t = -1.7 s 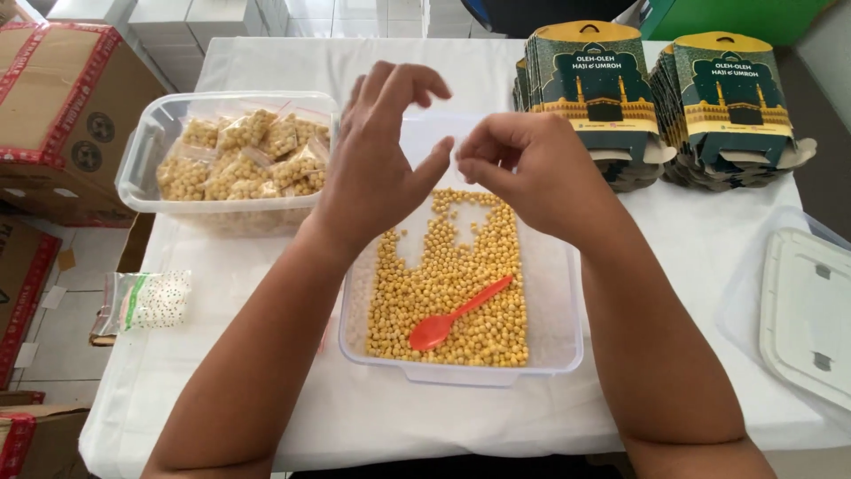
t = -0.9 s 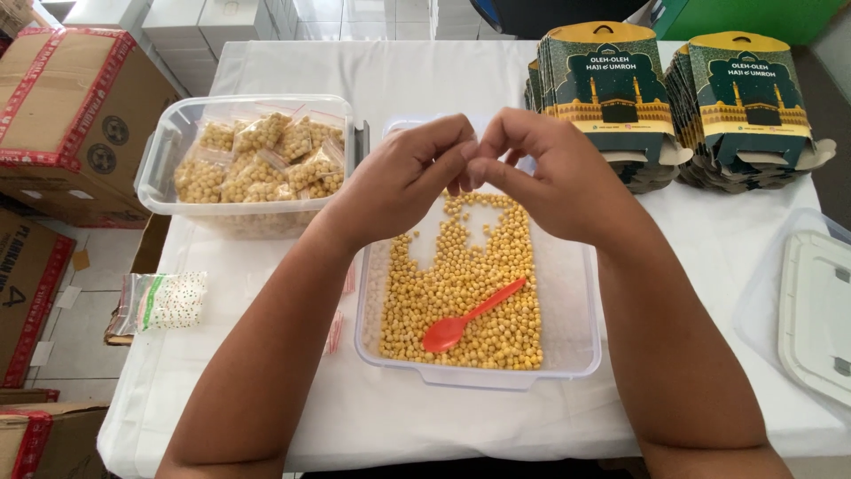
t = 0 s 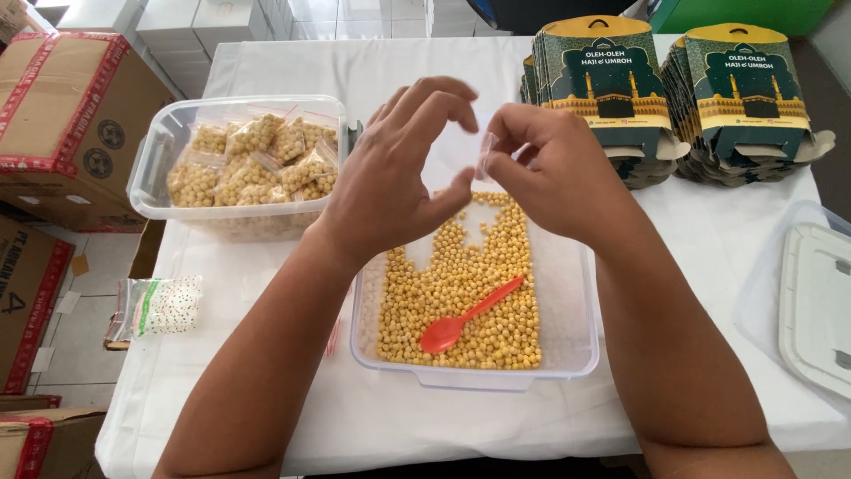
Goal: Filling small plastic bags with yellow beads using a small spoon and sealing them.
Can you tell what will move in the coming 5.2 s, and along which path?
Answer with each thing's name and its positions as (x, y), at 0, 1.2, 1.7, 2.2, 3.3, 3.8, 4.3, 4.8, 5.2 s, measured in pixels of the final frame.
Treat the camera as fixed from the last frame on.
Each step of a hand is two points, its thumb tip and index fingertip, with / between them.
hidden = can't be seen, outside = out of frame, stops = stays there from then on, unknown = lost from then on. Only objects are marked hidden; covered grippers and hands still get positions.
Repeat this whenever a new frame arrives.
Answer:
red plastic spoon: (464, 317) (464, 317) (463, 329) (455, 285) (498, 264) (557, 185) (553, 189) (530, 195) (529, 195)
small clear zip bag: (485, 156) (470, 149) (471, 159) (470, 161) (471, 178) (463, 202) stops
left hand: (466, 173)/(466, 134) (482, 177)/(479, 133) (482, 182)/(478, 145) (480, 185)/(478, 150) (478, 200)/(475, 170) (482, 226)/(482, 188) (484, 230)/(485, 198) (486, 231)/(500, 184) (493, 229)/(493, 189)
right hand: (488, 158)/(495, 170) (492, 182)/(513, 201) (479, 312)/(487, 319) (496, 278)/(492, 290) (519, 253)/(528, 267) (581, 185)/(592, 185) (579, 188)/(587, 194) (545, 191)/(571, 189) (541, 190)/(568, 189)

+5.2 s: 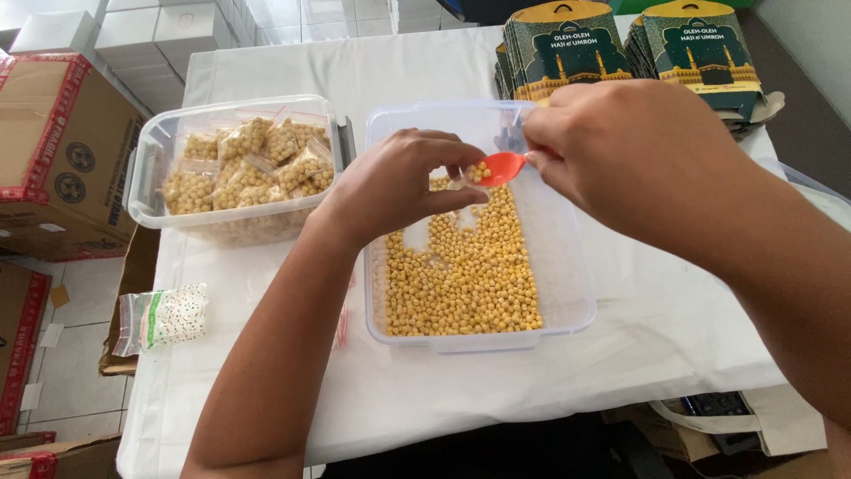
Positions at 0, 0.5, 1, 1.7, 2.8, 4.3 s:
red plastic spoon: (523, 160) (511, 151) (513, 154) (474, 246) (509, 243) (460, 269)
small clear zip bag: (459, 178) (451, 168) (456, 165) (451, 129) (456, 148) (455, 131)
left hand: (490, 200)/(485, 164) (495, 188)/(491, 149) (491, 189)/(479, 154) (474, 145)/(443, 147) (482, 165)/(476, 140) (470, 133)/(450, 133)
right hand: (531, 158)/(555, 155) (523, 154)/(544, 156) (523, 151)/(549, 158) (495, 235)/(501, 244) (529, 234)/(526, 248) (488, 253)/(483, 265)

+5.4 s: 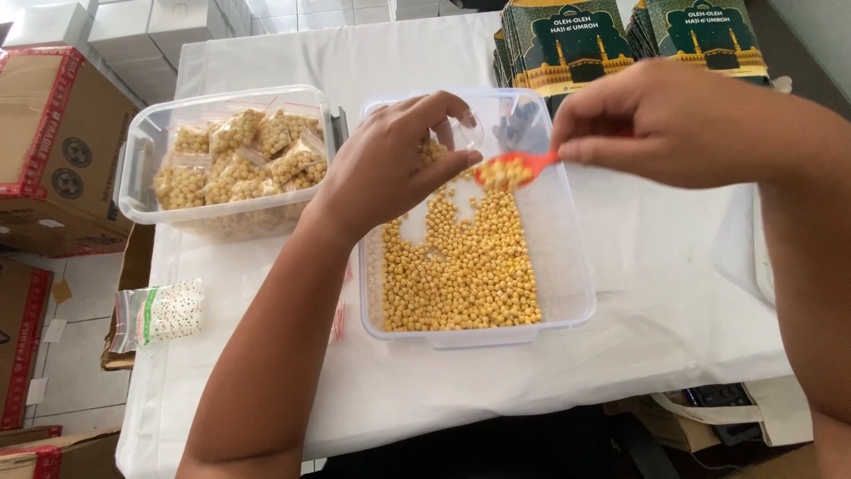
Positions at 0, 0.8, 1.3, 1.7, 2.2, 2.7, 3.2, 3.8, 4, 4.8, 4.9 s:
red plastic spoon: (545, 160) (548, 112) (545, 116) (541, 103) (479, 250) (470, 262) (528, 195) (537, 94) (548, 122) (472, 289) (472, 289)
small clear zip bag: (449, 140) (448, 129) (450, 151) (451, 148) (443, 105) (442, 114) (449, 133) (452, 142) (455, 129) (443, 108) (448, 113)
left hand: (476, 156)/(466, 127) (471, 139)/(461, 125) (480, 164)/(468, 132) (477, 161)/(459, 137) (456, 119)/(449, 101) (460, 123)/(450, 108) (475, 151)/(458, 123) (478, 159)/(458, 127) (475, 147)/(453, 122) (470, 121)/(435, 101) (444, 94)/(438, 102)
right hand: (565, 156)/(566, 166) (571, 105)/(565, 114) (560, 120)/(573, 120) (550, 106)/(590, 115) (494, 230)/(504, 247) (489, 248)/(490, 261) (551, 183)/(540, 199) (564, 80)/(572, 102) (567, 121)/(584, 132) (469, 97)/(473, 107) (472, 79)/(478, 88)

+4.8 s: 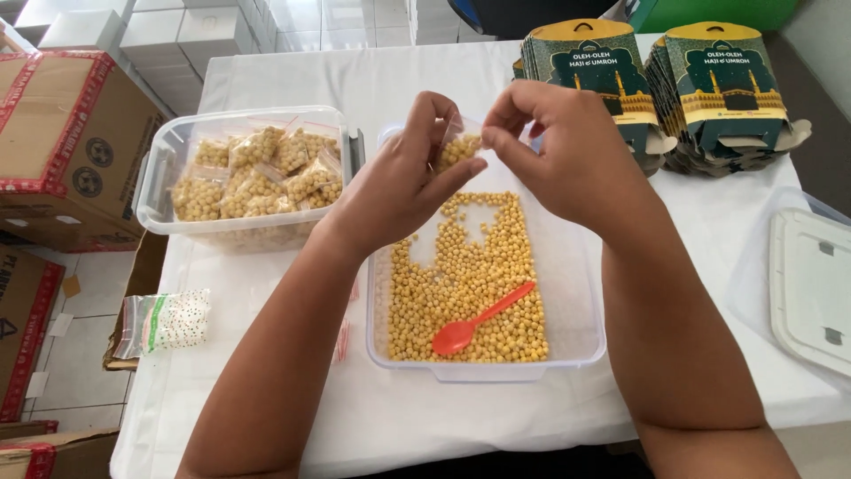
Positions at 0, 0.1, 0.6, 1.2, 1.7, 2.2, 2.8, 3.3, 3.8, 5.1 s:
small clear zip bag: (460, 145) (464, 151) (488, 151) (477, 156) (471, 164) (469, 163) (455, 147) (446, 139) (192, 150) (192, 150)
left hand: (486, 161)/(452, 139) (462, 135)/(456, 140) (472, 143)/(448, 157) (466, 136)/(456, 147) (468, 142)/(461, 150) (461, 140)/(457, 150) (473, 161)/(457, 119) (455, 135)/(441, 132) (207, 166)/(152, 107) (302, 367)/(299, 364)
right hand: (486, 136)/(489, 145) (490, 119)/(495, 127) (493, 114)/(505, 123) (487, 117)/(494, 129) (485, 146)/(486, 151) (493, 144)/(498, 150) (488, 137)/(495, 147) (493, 93)/(495, 152) (470, 114)/(488, 162) (469, 119)/(484, 164)

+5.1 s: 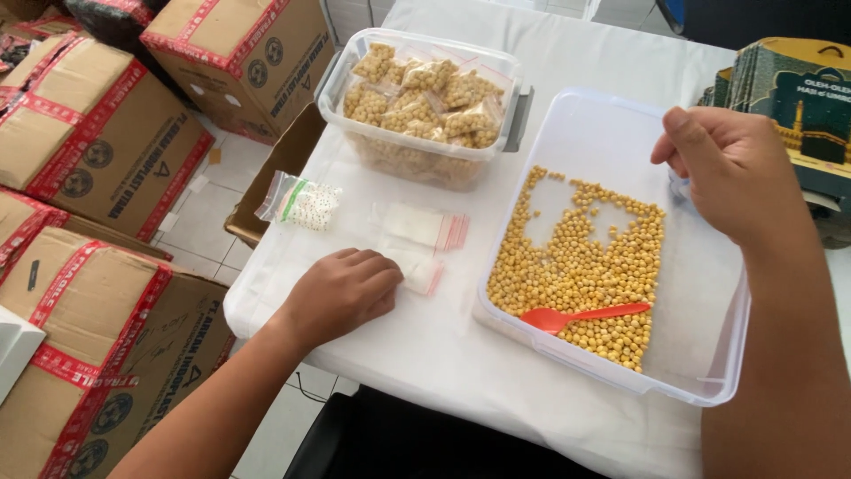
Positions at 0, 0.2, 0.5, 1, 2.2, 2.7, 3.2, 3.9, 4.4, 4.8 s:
small clear zip bag: (407, 271) (391, 241) (503, 179) (651, 113) (655, 161) (667, 153) (676, 158) (665, 163) stops
left hand: (396, 288)/(395, 284) (387, 254)/(394, 252) (519, 192)/(524, 189) (662, 110)/(667, 100) (649, 157)/(621, 176) (656, 161)/(622, 174) (674, 185)/(702, 126) (671, 190)/(679, 151) (676, 182)/(683, 154) (676, 177)/(677, 144)
right hand: (668, 108)/(657, 163) (667, 113)/(658, 164) (632, 189)/(622, 171) (675, 137)/(670, 157) (665, 158)/(663, 177) (666, 155)/(659, 178) (670, 154)/(670, 176) (656, 151)/(697, 199) (656, 150)/(690, 199) (679, 167)/(693, 205)

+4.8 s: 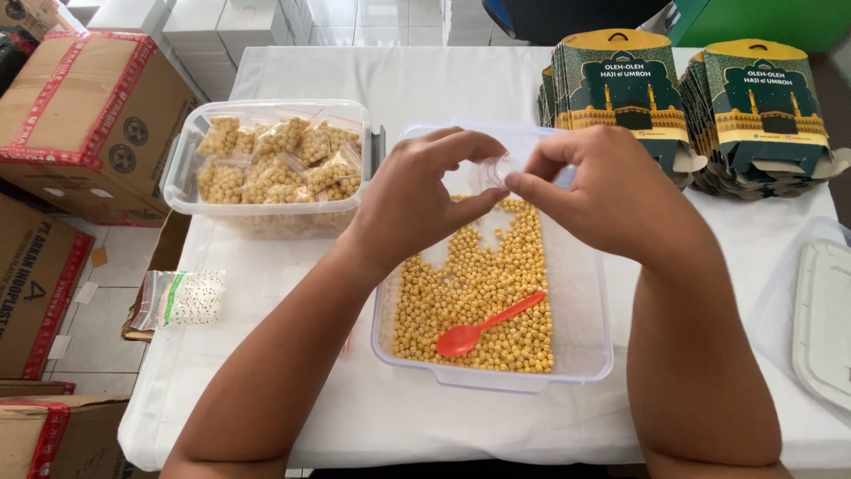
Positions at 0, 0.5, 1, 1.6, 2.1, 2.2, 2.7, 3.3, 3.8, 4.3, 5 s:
red plastic spoon: (484, 326) (482, 327) (469, 284) (480, 307) (563, 225) (580, 206) (569, 195) (555, 194) (505, 309) (498, 293) (577, 226)
small clear zip bag: (493, 173) (489, 168) (488, 170) (488, 186) (478, 206) (480, 206) (489, 213) (483, 208) (485, 176) (483, 184) (487, 198)
left hand: (508, 188)/(500, 160) (497, 190)/(493, 151) (496, 193)/(490, 153) (497, 205)/(497, 165) (502, 224)/(497, 189) (502, 228)/(497, 190) (511, 234)/(508, 198) (513, 225)/(491, 204) (507, 202)/(496, 163) (511, 211)/(501, 171) (514, 221)/(506, 181)
right hand: (508, 179)/(533, 207) (502, 319)/(503, 314) (484, 278)/(487, 283) (494, 297)/(499, 305) (575, 221)/(594, 242) (595, 204)/(608, 227) (587, 192)/(602, 197) (595, 184)/(579, 196) (515, 290)/(512, 299) (513, 279)/(520, 294) (594, 224)/(595, 232)

